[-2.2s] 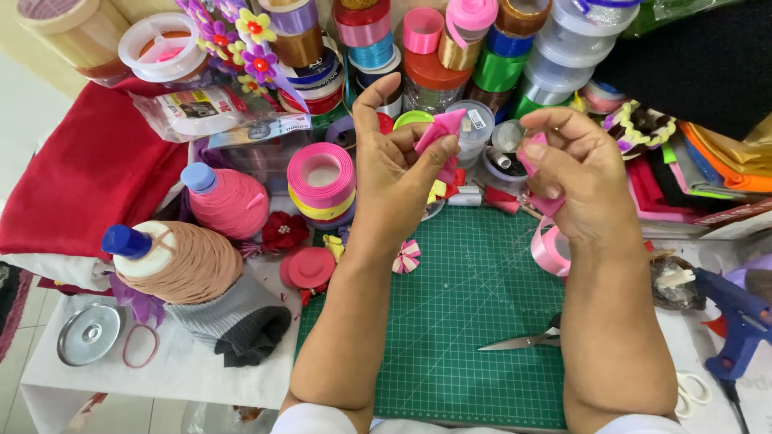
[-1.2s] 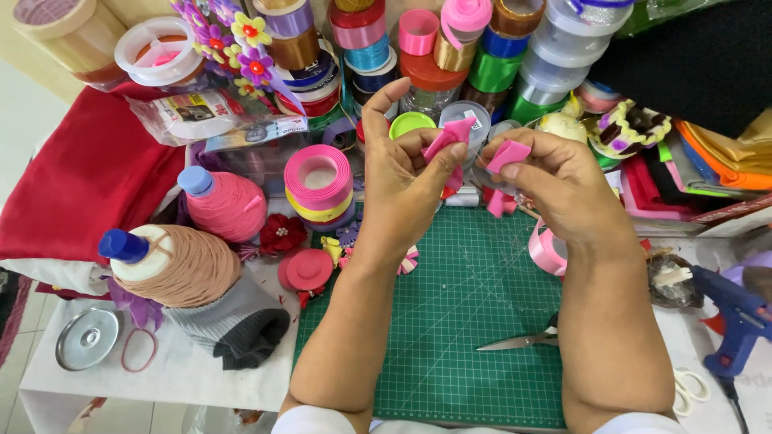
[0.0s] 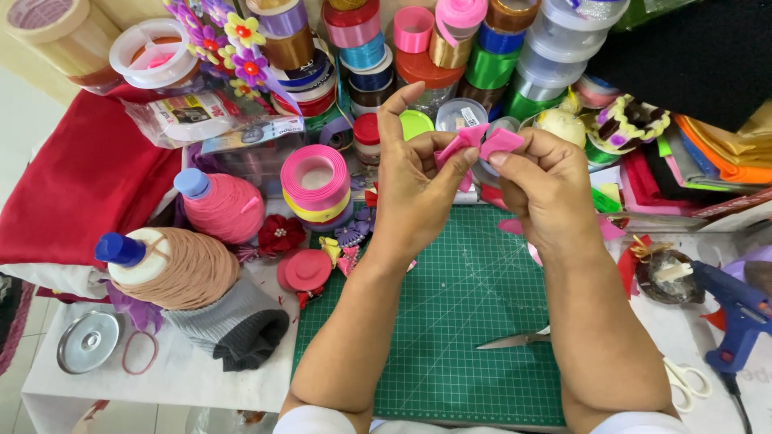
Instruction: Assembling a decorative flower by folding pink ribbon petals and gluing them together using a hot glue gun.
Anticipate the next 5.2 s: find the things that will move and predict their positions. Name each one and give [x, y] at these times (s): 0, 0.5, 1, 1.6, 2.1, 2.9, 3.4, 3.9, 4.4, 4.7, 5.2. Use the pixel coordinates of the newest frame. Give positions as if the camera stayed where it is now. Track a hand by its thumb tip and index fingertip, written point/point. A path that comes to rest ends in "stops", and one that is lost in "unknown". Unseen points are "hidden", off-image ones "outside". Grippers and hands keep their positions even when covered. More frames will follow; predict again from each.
pink ribbon flower: [461, 146] [465, 151] [459, 143] [465, 142] [468, 141] [478, 142] [485, 145] [474, 157] [456, 156] [438, 150] [391, 130]
left hand: [475, 150]/[428, 93] [486, 158]/[436, 83] [471, 148]/[422, 86] [478, 148]/[429, 89] [477, 148]/[429, 91] [482, 146]/[436, 110] [480, 152]/[436, 85] [482, 156]/[437, 95] [469, 153]/[423, 93] [453, 144]/[403, 91] [401, 123]/[340, 79]
right hand: [495, 153]/[500, 161] [492, 152]/[485, 158] [496, 156]/[497, 159] [499, 151]/[500, 148] [497, 150]/[501, 159] [492, 141]/[490, 136] [501, 145]/[499, 140] [483, 150]/[494, 154] [490, 159]/[481, 158] [470, 199]/[466, 195] [463, 187]/[456, 192]

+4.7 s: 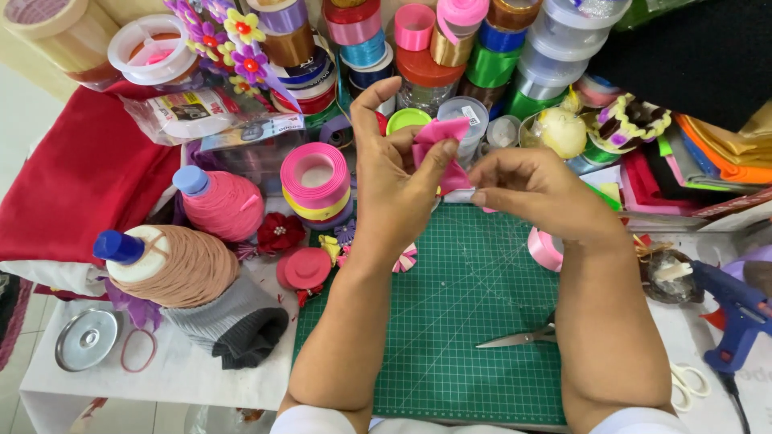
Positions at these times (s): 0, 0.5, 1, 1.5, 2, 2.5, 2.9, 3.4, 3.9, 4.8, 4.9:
pink ribbon flower: [440, 147] [393, 128] [377, 125] [375, 124] [418, 134] [488, 166] [467, 159] [440, 148] [475, 162] [463, 144] [463, 147]
folded pink ribbon petal: hidden hidden [481, 164] [495, 149] [507, 142] hidden hidden hidden hidden [502, 131] [492, 142]
sewing needle with thread: [472, 189] [457, 186] hidden hidden hidden hidden [501, 158] [547, 137] hidden hidden hidden
left hand: [455, 141]/[405, 88] [403, 120]/[341, 75] [387, 116]/[324, 76] [381, 117]/[319, 75] [423, 132]/[394, 84] [507, 165]/[457, 87] [489, 155]/[441, 90] [455, 142]/[407, 86] [492, 159]/[454, 96] [471, 145]/[428, 99] [468, 145]/[424, 97]
right hand: [471, 197]/[467, 193] [465, 185]/[457, 190] [476, 183]/[467, 149] [486, 154]/[502, 150] [518, 140]/[514, 123] [498, 147]/[508, 144] [514, 155]/[510, 163] [565, 135]/[559, 135] [502, 147]/[480, 147] [510, 145]/[507, 146] [498, 154]/[501, 159]

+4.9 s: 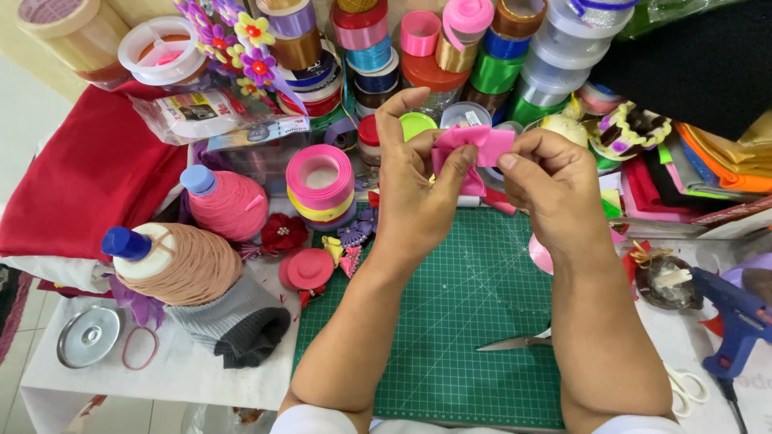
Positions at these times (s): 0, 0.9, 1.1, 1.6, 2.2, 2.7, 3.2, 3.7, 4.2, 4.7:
pink ribbon flower: [468, 151] [472, 146] [477, 148] [486, 151] [483, 149] [476, 149] [489, 142] [489, 146] [478, 151] [474, 146]
left hand: [473, 148]/[431, 101] [471, 143]/[428, 94] [480, 148]/[437, 97] [487, 153]/[445, 101] [487, 152]/[437, 94] [482, 150]/[435, 97] [490, 154]/[428, 76] [491, 159]/[431, 81] [485, 162]/[440, 89] [483, 154]/[435, 99]
right hand: [502, 158]/[505, 163] [489, 160]/[490, 161] [496, 162]/[501, 167] [501, 159]/[502, 157] [490, 154]/[490, 152] [498, 156]/[500, 166] [503, 148]/[503, 151] stops

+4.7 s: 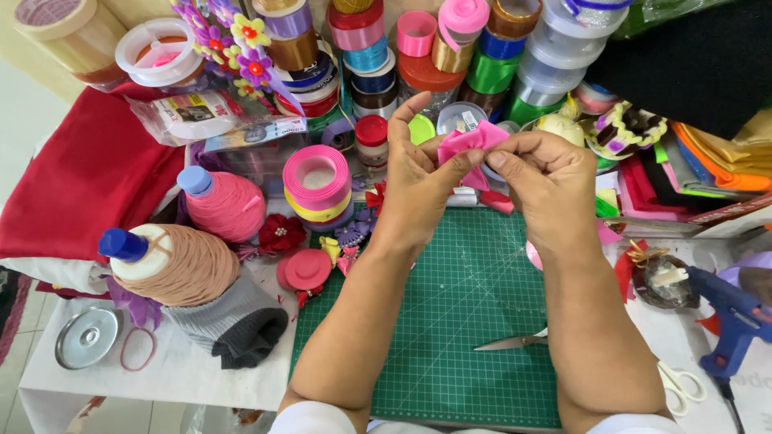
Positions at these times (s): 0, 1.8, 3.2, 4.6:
pink ribbon flower: [470, 146] [317, 112] [478, 150] [477, 154]
left hand: [480, 153]/[431, 99] [325, 120]/[319, 91] [477, 160]/[462, 119] [478, 163]/[458, 122]
right hand: [491, 151]/[495, 153] [728, 122]/[718, 123] [506, 161]/[501, 158] [502, 162]/[494, 167]

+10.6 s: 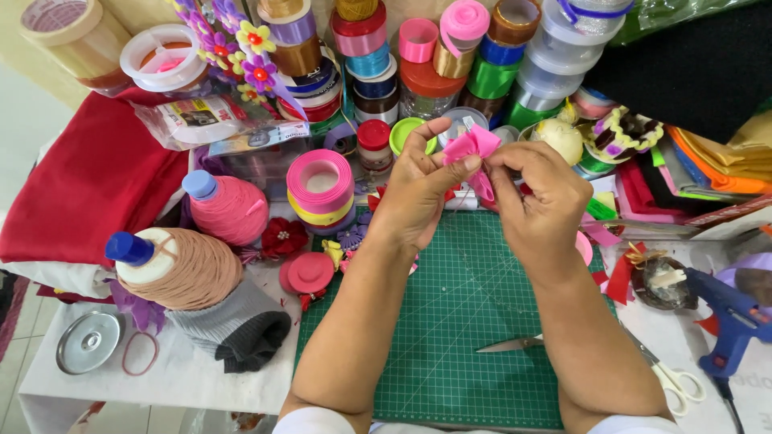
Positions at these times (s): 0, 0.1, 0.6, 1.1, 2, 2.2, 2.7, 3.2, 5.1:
pink ribbon flower: [472, 152] [473, 153] [467, 148] [466, 152] [466, 153] [466, 155] [474, 152] [485, 153] [390, 123]
left hand: [477, 162]/[449, 121] [479, 163]/[449, 122] [476, 159]/[449, 119] [469, 164]/[465, 130] [468, 166]/[467, 131] [473, 168]/[474, 132] [477, 163]/[447, 123] [492, 163]/[440, 118] [396, 126]/[355, 110]
right hand: [496, 154]/[487, 161] [497, 154]/[488, 162] [497, 152]/[491, 158] [498, 160]/[485, 162] [496, 164]/[484, 162] [495, 164]/[489, 165] [496, 161]/[499, 156] [500, 156]/[506, 153] unknown

